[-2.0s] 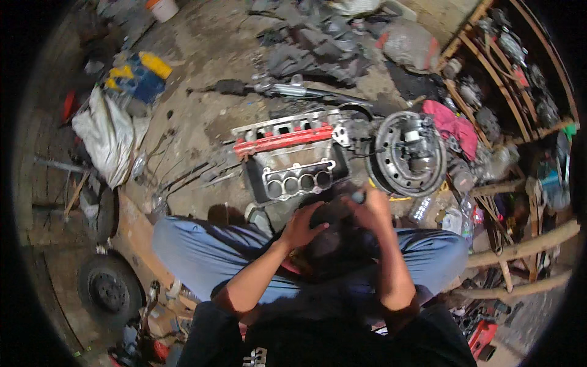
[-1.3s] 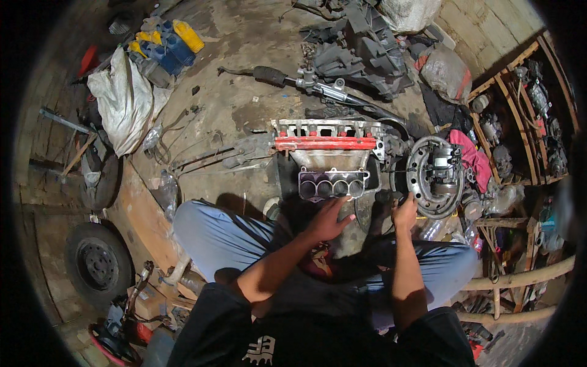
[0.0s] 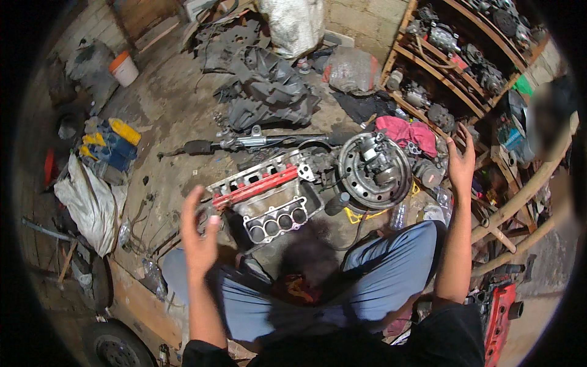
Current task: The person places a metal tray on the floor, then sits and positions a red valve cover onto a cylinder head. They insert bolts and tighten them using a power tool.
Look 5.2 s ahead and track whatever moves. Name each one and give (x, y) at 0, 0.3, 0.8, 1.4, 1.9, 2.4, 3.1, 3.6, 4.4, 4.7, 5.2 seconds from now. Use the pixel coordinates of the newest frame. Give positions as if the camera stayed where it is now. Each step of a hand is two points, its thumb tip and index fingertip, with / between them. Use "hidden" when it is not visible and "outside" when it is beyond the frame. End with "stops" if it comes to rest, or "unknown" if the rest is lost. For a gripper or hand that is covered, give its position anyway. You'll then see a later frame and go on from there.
wooden-handled paintbrush: (368, 121) (368, 121) (368, 121) (368, 121) (368, 125) (367, 127) (369, 120) (404, 77) (262, 165) (234, 189) (302, 167)
left hand: (216, 216)/(200, 190) (158, 222)/(142, 193) (209, 215)/(186, 164) (326, 147)/(330, 126) (347, 137)/(349, 123) (344, 141)/(346, 126) (318, 138)/(317, 127) (302, 142)/(301, 127) (247, 165)/(239, 148) (213, 191)/(210, 182) (169, 201)/(179, 200)
right hand: (448, 139)/(459, 125) (430, 156)/(436, 146) (457, 143)/(460, 133) (399, 120)/(396, 119) (370, 127)/(367, 122) (369, 131)/(363, 127) (365, 128)/(365, 119) (404, 74)/(404, 74) (265, 166)/(270, 142) (242, 193)/(240, 173) (307, 177)/(309, 163)

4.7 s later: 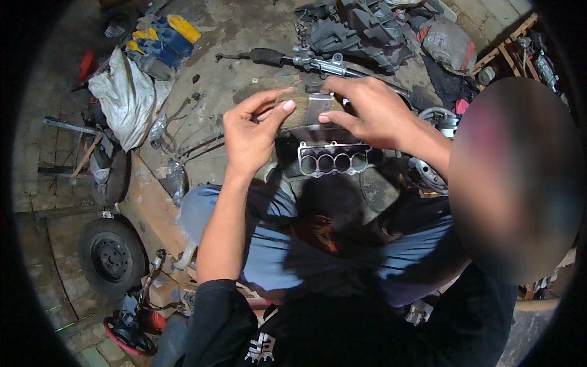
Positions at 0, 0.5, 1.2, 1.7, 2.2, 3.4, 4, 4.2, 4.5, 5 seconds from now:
wooden-handled paintbrush: (315, 108) (394, 114) (336, 153) (326, 172) (323, 176) (369, 164) (401, 188) (413, 192) (437, 177) (433, 179)
thin metal scraper blade: hidden hidden (249, 187) (251, 174) (254, 170) (358, 145) (381, 164) (397, 169) (399, 149) (392, 165)
left hand: (289, 103)/(287, 91) (224, 102)/(236, 103) (235, 177)/(234, 178) (253, 176)/(248, 171) (251, 171)/(248, 170) (345, 148)/(343, 144) (372, 155)/(370, 151) (389, 152)/(387, 147) (404, 152)/(401, 139) (393, 167)/(394, 161)
right hand: (325, 116)/(328, 93) (397, 128)/(400, 114) (339, 158)/(342, 150) (332, 176)/(334, 173) (328, 185)/(331, 180) (356, 170)/(371, 154) (382, 192)/(397, 176) (394, 194)/(401, 179) (425, 179)/(434, 175) (423, 178)/(433, 185)

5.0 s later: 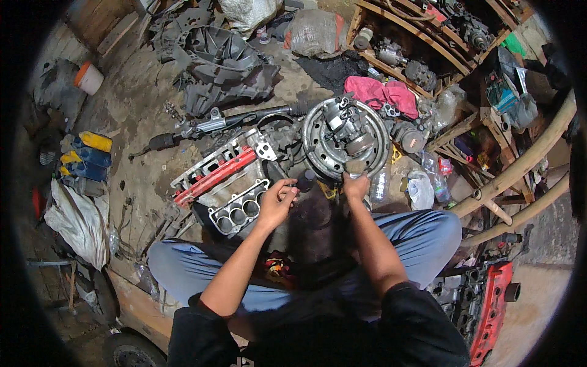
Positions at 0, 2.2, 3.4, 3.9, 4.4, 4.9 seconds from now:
wooden-handled paintbrush: (355, 171) (328, 167) stops
thin metal scraper blade: (291, 188) (328, 206) (353, 187) (318, 187) (313, 216) (302, 213)
black sharpening stone: hidden (430, 177) (431, 182) (483, 164) (383, 193) (324, 198)
left hand: (295, 189)/(296, 182) (322, 213)/(321, 203) (344, 196)/(343, 189) (301, 201)/(302, 190) (319, 220)/(320, 207) (315, 214)/(309, 206)
right hand: (345, 174)/(361, 175) (428, 174)/(429, 171) (427, 181)/(432, 181) (489, 156)/(486, 150) (397, 181)/(381, 180) (332, 185)/(327, 186)

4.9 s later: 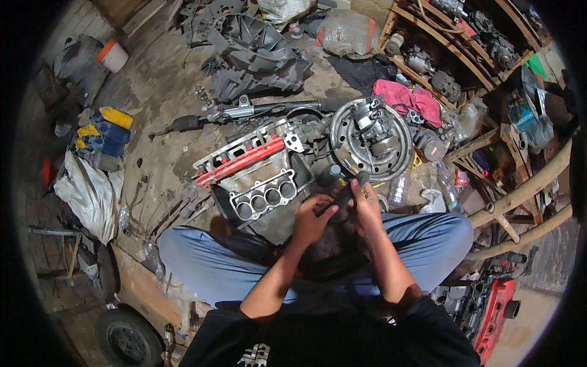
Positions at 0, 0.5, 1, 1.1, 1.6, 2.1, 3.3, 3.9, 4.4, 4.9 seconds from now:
black sharpening stone: (346, 194) (346, 190) (341, 198) (340, 198) (341, 200) (343, 197) (337, 203) hidden hidden hidden
left hand: (335, 208)/(331, 200) (334, 201)/(329, 190) (336, 199)/(333, 193) (336, 199)/(333, 194) (330, 193)/(331, 189) (335, 196)/(334, 190) (330, 209)/(328, 210) (326, 202)/(324, 200) (278, 237)/(276, 218) (299, 235)/(295, 213)
right hand: (355, 181)/(350, 182) (356, 181)/(351, 179) (356, 182)/(342, 181) (356, 181)/(341, 180) (357, 180)/(345, 181) (357, 181)/(347, 181) (337, 216)/(339, 214) (352, 200)/(351, 197) (380, 143)/(379, 136) (352, 159)/(355, 143)

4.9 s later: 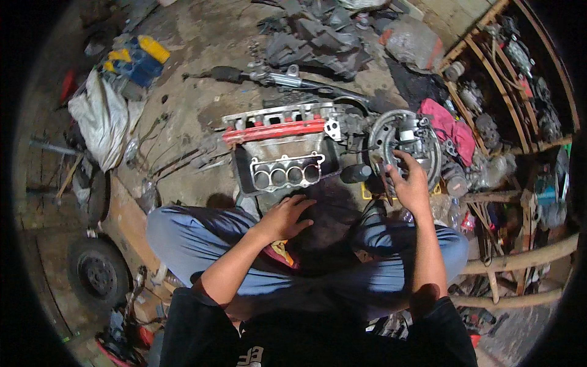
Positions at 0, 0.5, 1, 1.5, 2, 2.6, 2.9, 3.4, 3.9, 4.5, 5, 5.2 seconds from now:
wooden-handled paintbrush: (382, 174) (374, 164) (375, 162) (365, 167) (378, 177) (348, 156) (340, 160) (334, 166) (337, 152) (301, 154) (283, 157) (315, 143)
dark bottle with gray cap: (356, 173) (356, 173) (356, 173) (343, 184) (341, 186) (341, 186) (341, 186) (341, 186) (341, 186) hidden hidden hidden
left hand: (311, 223)/(313, 200) (323, 233)/(327, 213) (317, 228)/(319, 209) (313, 229)/(315, 210) (315, 227)/(316, 209) (319, 179)/(312, 151) (320, 183)/(314, 154) (315, 178)/(306, 159) (290, 157)/(287, 159) (268, 129)/(263, 122) (258, 117)/(253, 116) (254, 118)/(248, 118)
right hand: (389, 169)/(396, 154) (363, 195)/(365, 167) (364, 179)/(371, 163) (350, 187)/(357, 174) (391, 190)/(394, 186) (378, 172)/(371, 165) (370, 175)/(364, 169) (366, 175)/(362, 172) (364, 166)/(363, 162) (319, 156)/(321, 153) (301, 155)/(305, 152) (317, 142)/(321, 140)

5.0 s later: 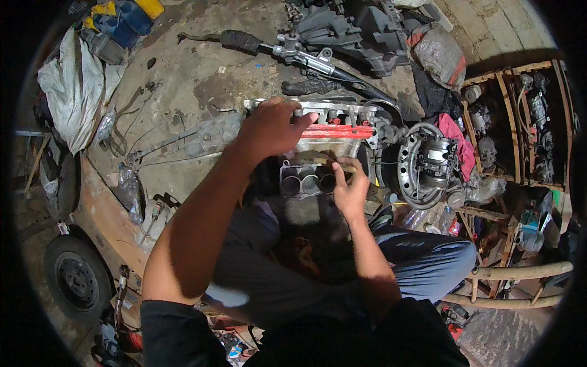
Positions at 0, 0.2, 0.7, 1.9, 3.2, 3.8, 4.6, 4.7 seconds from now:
wooden-handled paintbrush: (321, 161) (359, 151) (340, 157) (369, 159) (351, 152) (365, 151) (304, 150) (317, 146)
left hand: (315, 117)/(298, 109) (308, 117)/(290, 110) (307, 115)/(288, 106) (305, 110)/(286, 98) (305, 107)/(286, 96) (302, 108)/(284, 98) (303, 103)/(283, 91) (292, 104)/(275, 90)
right hand: (345, 164)/(349, 161) (363, 152)/(366, 150) (355, 160)/(358, 157) (369, 178)/(373, 162) (356, 158)/(361, 153) (372, 157)/(373, 156) (314, 149)/(319, 146) (325, 142)/(329, 140)

